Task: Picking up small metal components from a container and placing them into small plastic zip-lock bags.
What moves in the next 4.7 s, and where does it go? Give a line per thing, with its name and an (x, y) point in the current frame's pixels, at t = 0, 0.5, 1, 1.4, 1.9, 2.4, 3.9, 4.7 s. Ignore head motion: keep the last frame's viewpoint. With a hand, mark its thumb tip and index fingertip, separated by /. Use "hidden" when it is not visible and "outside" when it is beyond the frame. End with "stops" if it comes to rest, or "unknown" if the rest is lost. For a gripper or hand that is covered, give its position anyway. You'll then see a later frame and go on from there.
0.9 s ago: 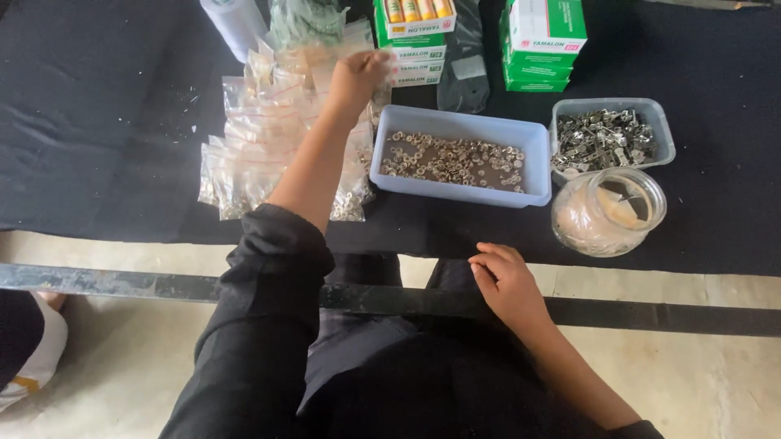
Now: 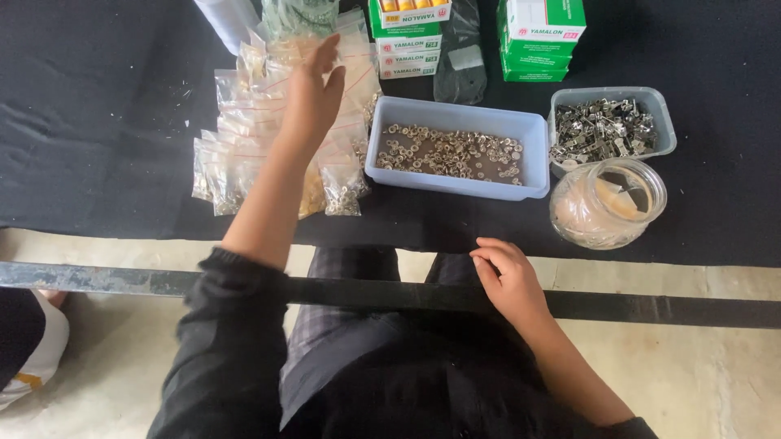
empty clear zip-lock bag: hidden hidden hidden hidden (643, 180) (479, 261) (435, 282) (414, 326)
left hand: (338, 70)/(334, 36) (392, 277)/(373, 216) (392, 277)/(376, 218) (391, 275)/(376, 219) (390, 271)/(376, 217) (438, 261)/(446, 215) (437, 275)/(437, 262) (427, 348)/(455, 313)
right hand: (480, 260)/(473, 255) (616, 222)/(620, 214) (618, 206)/(616, 210) (603, 209)/(601, 213) (685, 175)/(662, 165) (500, 242)/(478, 229) (448, 291)/(439, 276) (417, 347)/(432, 342)

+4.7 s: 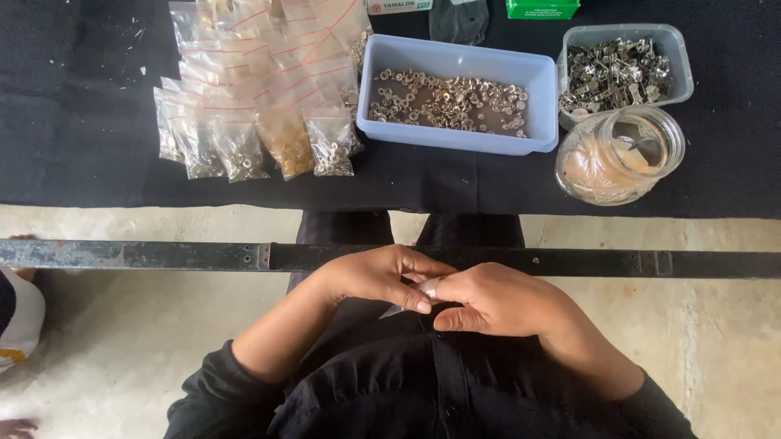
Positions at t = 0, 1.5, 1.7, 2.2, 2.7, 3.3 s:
empty clear zip-lock bag: (415, 296) (375, 254) stops
left hand: (429, 318)/(456, 280) (380, 252)/(401, 231) (379, 250)/(401, 233) (382, 248)/(402, 229) (382, 249)/(401, 230) (377, 251)/(398, 244)
right hand: (421, 320)/(434, 311) (443, 71)/(446, 104) (462, 86)/(462, 78) (421, 90)/(407, 91) (423, 95)/(410, 87) (440, 127)/(427, 114)

